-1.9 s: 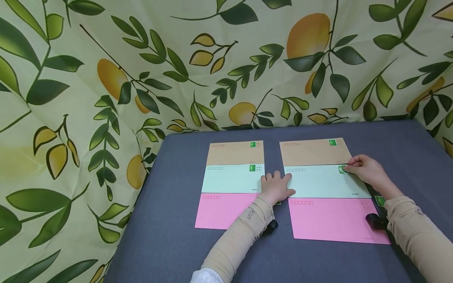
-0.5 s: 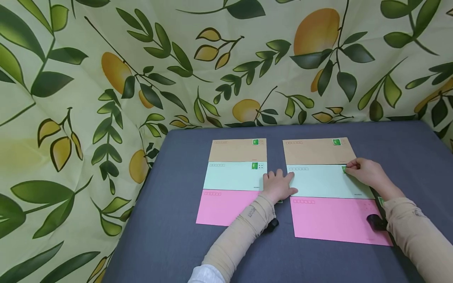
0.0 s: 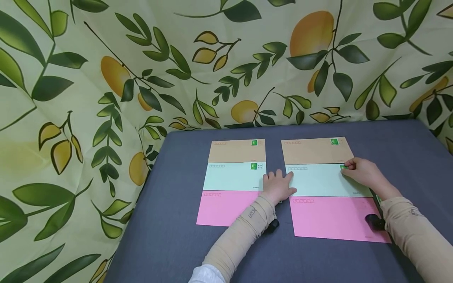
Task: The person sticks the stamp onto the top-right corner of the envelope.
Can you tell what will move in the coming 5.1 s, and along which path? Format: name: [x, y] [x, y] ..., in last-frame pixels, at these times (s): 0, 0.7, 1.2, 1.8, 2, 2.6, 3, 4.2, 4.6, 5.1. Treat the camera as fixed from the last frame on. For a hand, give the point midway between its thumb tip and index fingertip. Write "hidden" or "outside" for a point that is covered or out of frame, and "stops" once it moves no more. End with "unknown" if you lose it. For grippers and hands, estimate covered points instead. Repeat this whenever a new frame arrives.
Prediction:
green postage stamp: hidden hidden [278, 199] [278, 199] [278, 199] [278, 199] [278, 198] [277, 201] [270, 196] [257, 196]
left hand: [299, 182] [297, 182] [285, 180] [260, 192] [250, 198] [219, 208] [213, 209] stops
right hand: [350, 169] [348, 167] [332, 163] [300, 174] [294, 181] [279, 197] [281, 201] [280, 200] [273, 196] [260, 194]

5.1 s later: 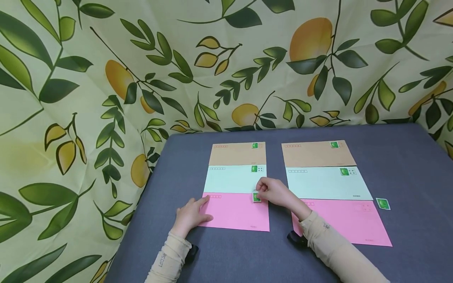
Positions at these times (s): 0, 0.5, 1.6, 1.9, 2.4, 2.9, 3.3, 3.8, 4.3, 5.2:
left hand: [212, 209] [211, 209] [211, 209] [212, 209] [212, 209] [213, 203] [225, 197] [255, 188] [294, 192] [317, 218]
right hand: [260, 196] [258, 197] [257, 199] [258, 199] [257, 201] [254, 201] [261, 198] [285, 190] [318, 192] [384, 194]

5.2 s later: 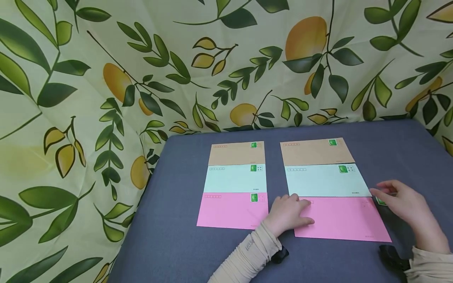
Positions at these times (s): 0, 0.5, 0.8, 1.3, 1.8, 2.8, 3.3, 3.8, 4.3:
green postage stamp: [382, 200] [381, 200] [381, 199] [380, 198] [380, 199] [377, 197] [359, 201] stops
right hand: [383, 190] [399, 198] [397, 198] [395, 200] [394, 200] [389, 194] [367, 198] stops

